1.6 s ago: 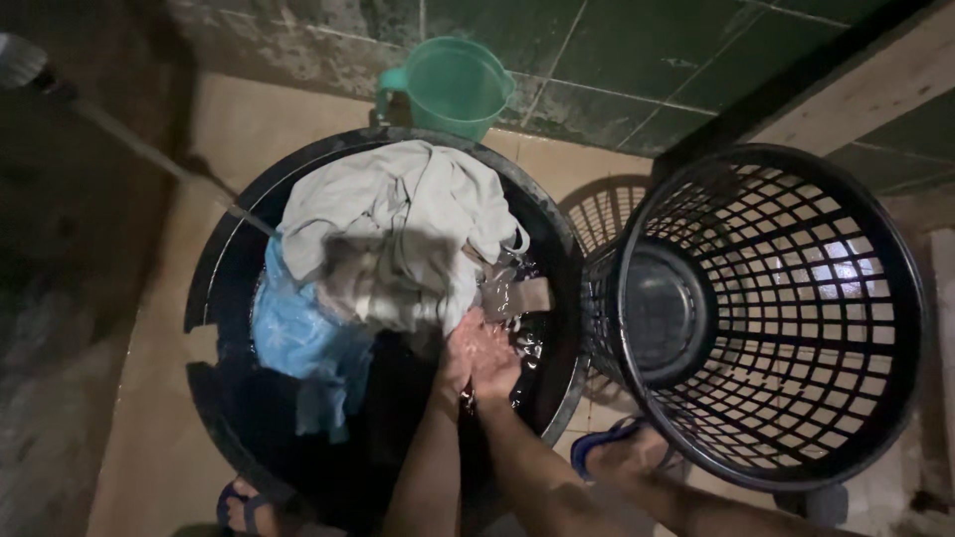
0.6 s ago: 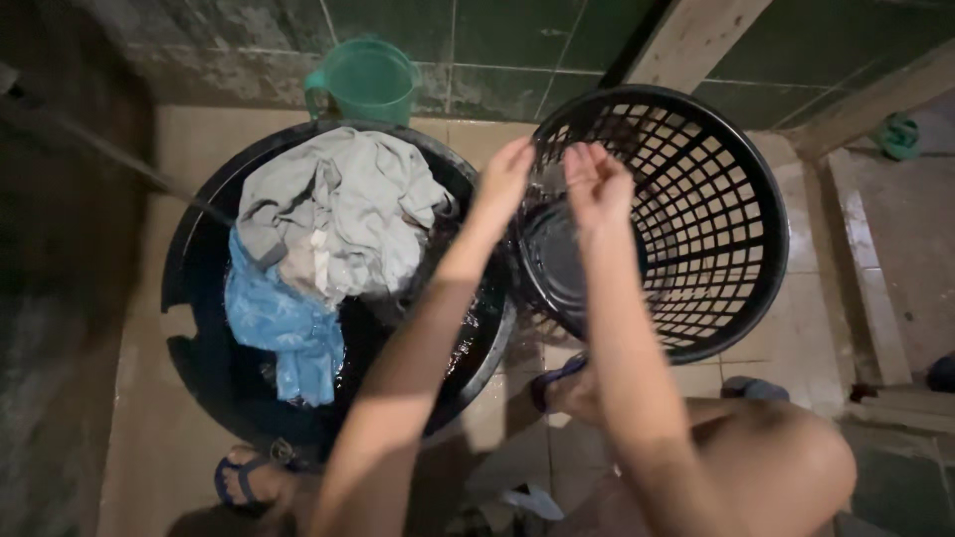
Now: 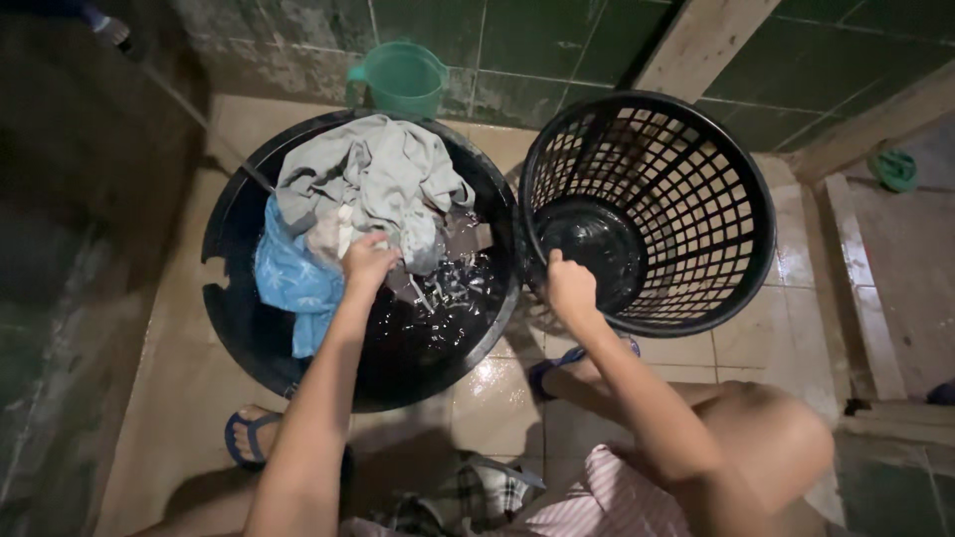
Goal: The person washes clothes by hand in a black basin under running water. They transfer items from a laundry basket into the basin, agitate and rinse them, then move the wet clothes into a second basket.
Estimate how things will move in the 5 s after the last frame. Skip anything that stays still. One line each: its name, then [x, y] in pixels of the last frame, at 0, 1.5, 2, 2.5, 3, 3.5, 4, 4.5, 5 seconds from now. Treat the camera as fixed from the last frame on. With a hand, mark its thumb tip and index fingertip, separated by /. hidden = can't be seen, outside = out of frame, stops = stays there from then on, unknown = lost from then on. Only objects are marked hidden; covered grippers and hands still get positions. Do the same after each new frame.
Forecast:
black plastic laundry basket: [645, 216] [672, 218] [640, 227] stops
left hand: [397, 252]/[388, 238] [379, 320]/[377, 321] [327, 279]/[375, 252] [306, 274]/[361, 248] [286, 270]/[327, 249] [362, 300]/[355, 278] [173, 325]/[176, 327] [143, 343]/[172, 335] [164, 342]/[178, 351]
right hand: [539, 280]/[557, 262] [638, 242]/[652, 231] [542, 273]/[566, 235] [435, 285]/[428, 266] [419, 278]/[420, 272] [380, 292]/[377, 283] [339, 328]/[343, 339] [250, 337]/[229, 344] [347, 332]/[345, 338]

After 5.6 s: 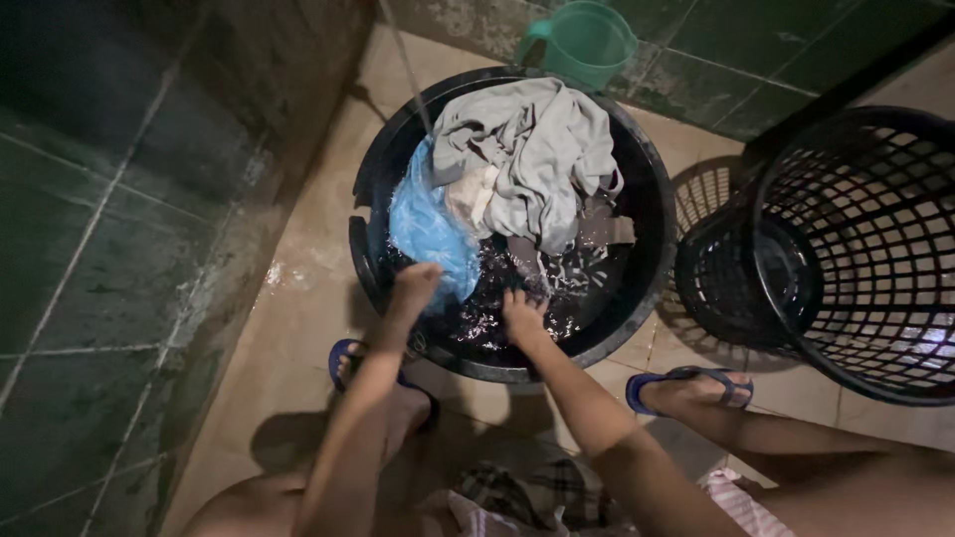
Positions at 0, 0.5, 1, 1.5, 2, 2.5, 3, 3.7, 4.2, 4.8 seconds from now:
black garment with red tag: [500, 316] [526, 293] [613, 236] [603, 254] [519, 271] [501, 292] [499, 283] [537, 292] [667, 383] [517, 300]
left hand: [442, 263]/[439, 264] [498, 300]/[481, 247] [511, 230]/[506, 216] [506, 202]/[500, 192] [491, 291]/[472, 257] [496, 312]/[491, 283] [514, 306]/[518, 285] [466, 268]/[465, 269] [318, 164]/[342, 181] [497, 337]/[493, 292]
right hand: [508, 317]/[510, 285] [536, 264]/[542, 249] [711, 139]/[707, 125] [771, 159]/[770, 173] [566, 284]/[567, 275] [519, 335]/[516, 303] [554, 303]/[539, 289] [601, 272]/[579, 246] outside [553, 324]/[525, 280]

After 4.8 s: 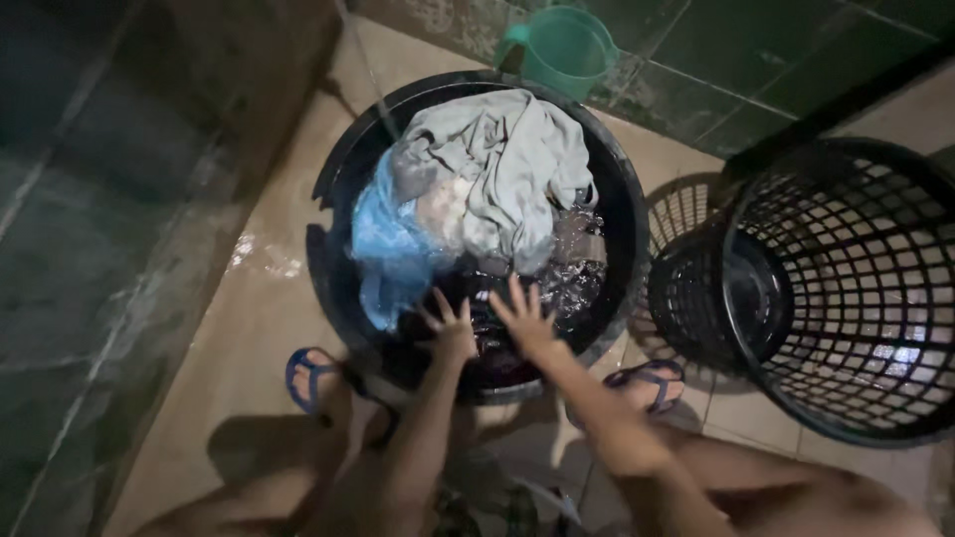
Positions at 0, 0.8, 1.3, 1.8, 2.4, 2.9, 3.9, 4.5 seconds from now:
black garment with red tag: [485, 310] [478, 315] [503, 299] hidden [478, 319] [729, 263] [495, 261] [502, 271]
left hand: [464, 347]/[461, 301] [453, 311]/[455, 298] [405, 287]/[423, 240] [475, 405]/[521, 182] [487, 364]/[435, 304] [485, 262]/[467, 233] [485, 282]/[467, 254] [436, 233]/[485, 210]
right hand: [520, 336]/[493, 290] [508, 338]/[501, 304] [600, 274]/[573, 225] [587, 385]/[709, 171] [479, 283]/[492, 268] outside/[911, 249] [533, 247]/[510, 242] [569, 243]/[504, 244]

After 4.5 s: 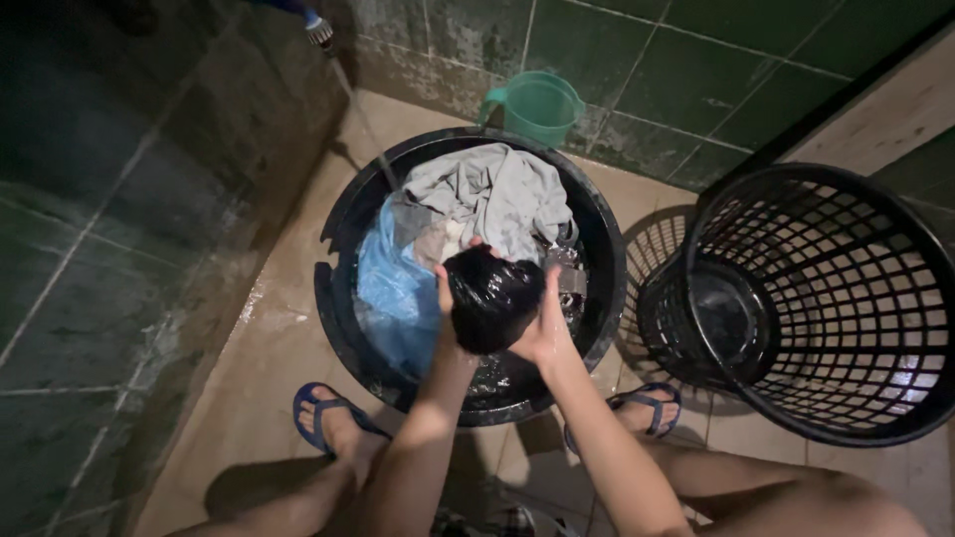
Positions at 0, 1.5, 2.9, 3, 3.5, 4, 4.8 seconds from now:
black garment with red tag: [494, 298] [771, 271] [731, 304] stops
light blue shorts: [395, 283] [394, 297] [392, 195] [388, 251] [453, 303] [449, 296] [481, 300]
left hand: [434, 268]/[477, 246] [472, 326]/[448, 313] [292, 110]/[309, 112] [275, 161]/[295, 161] [312, 229]/[332, 225] [455, 367]/[442, 343] [397, 296]/[407, 278]
right hand: [556, 273]/[497, 276] [858, 272]/[834, 259] [500, 313]/[497, 297] [548, 312]/[539, 290] [572, 292]/[580, 281] [496, 357]/[498, 342] [585, 273]/[565, 267]

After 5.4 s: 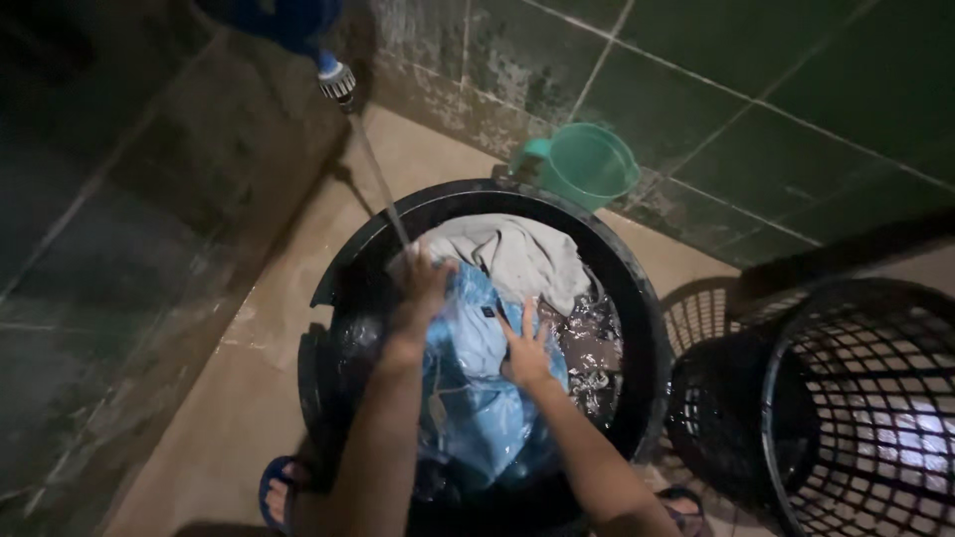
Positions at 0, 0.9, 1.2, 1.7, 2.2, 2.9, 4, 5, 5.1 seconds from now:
light blue shorts: [480, 373] [488, 444] [491, 447] [503, 426] [503, 424] [501, 440] [491, 420] [508, 430] [503, 425]
left hand: [451, 281]/[458, 265] [412, 424]/[426, 388] [406, 439]/[429, 411] [449, 431]/[446, 385] [463, 397]/[453, 370] [398, 447]/[419, 400] [465, 430]/[442, 388] [451, 424]/[440, 403] [470, 384]/[466, 373]
right hand: [508, 364]/[494, 311] [512, 442]/[502, 397] [563, 441]/[537, 415] [501, 454]/[499, 402] [484, 416]/[486, 390] [630, 445]/[593, 391] [518, 470]/[519, 452] [569, 395]/[546, 369] [555, 405]/[541, 378]

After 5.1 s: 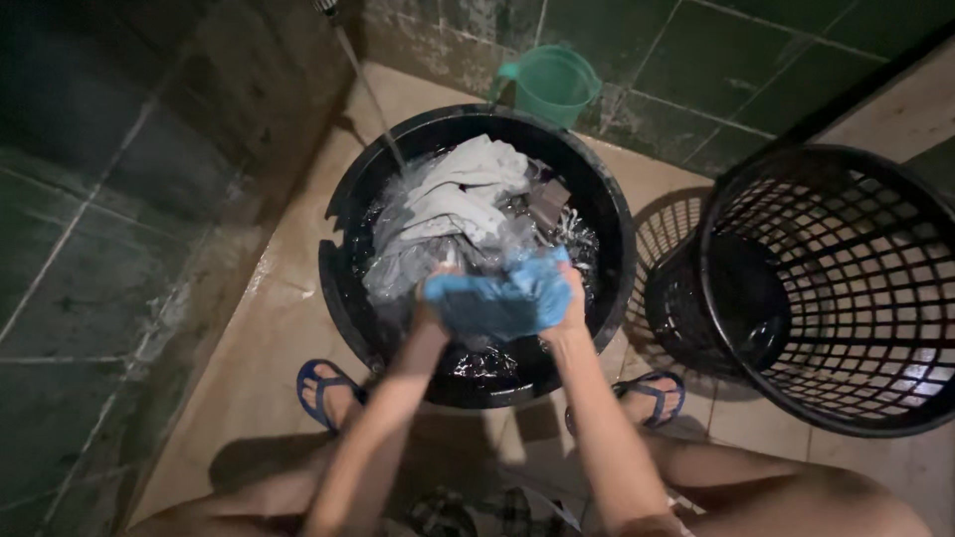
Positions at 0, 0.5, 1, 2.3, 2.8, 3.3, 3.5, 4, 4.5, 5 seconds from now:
light blue shorts: [500, 301] [493, 300] [536, 288] [743, 305] stops
light gray shirt: [451, 206] [451, 206] [451, 206] [470, 163] [533, 91] [476, 195] [487, 300] [497, 311] [498, 317] [495, 307]
left hand: [469, 271]/[465, 265] [511, 277]/[506, 272] [475, 293]/[493, 265] [425, 148]/[428, 85] unknown
right hand: [538, 266]/[527, 251] [444, 374]/[447, 341] [619, 248]/[588, 244] [490, 271]/[540, 191] [537, 141]/[542, 107] [552, 253]/[553, 224] [564, 302]/[570, 272] [490, 343]/[500, 283] [492, 314]/[504, 280] [495, 329]/[506, 307]

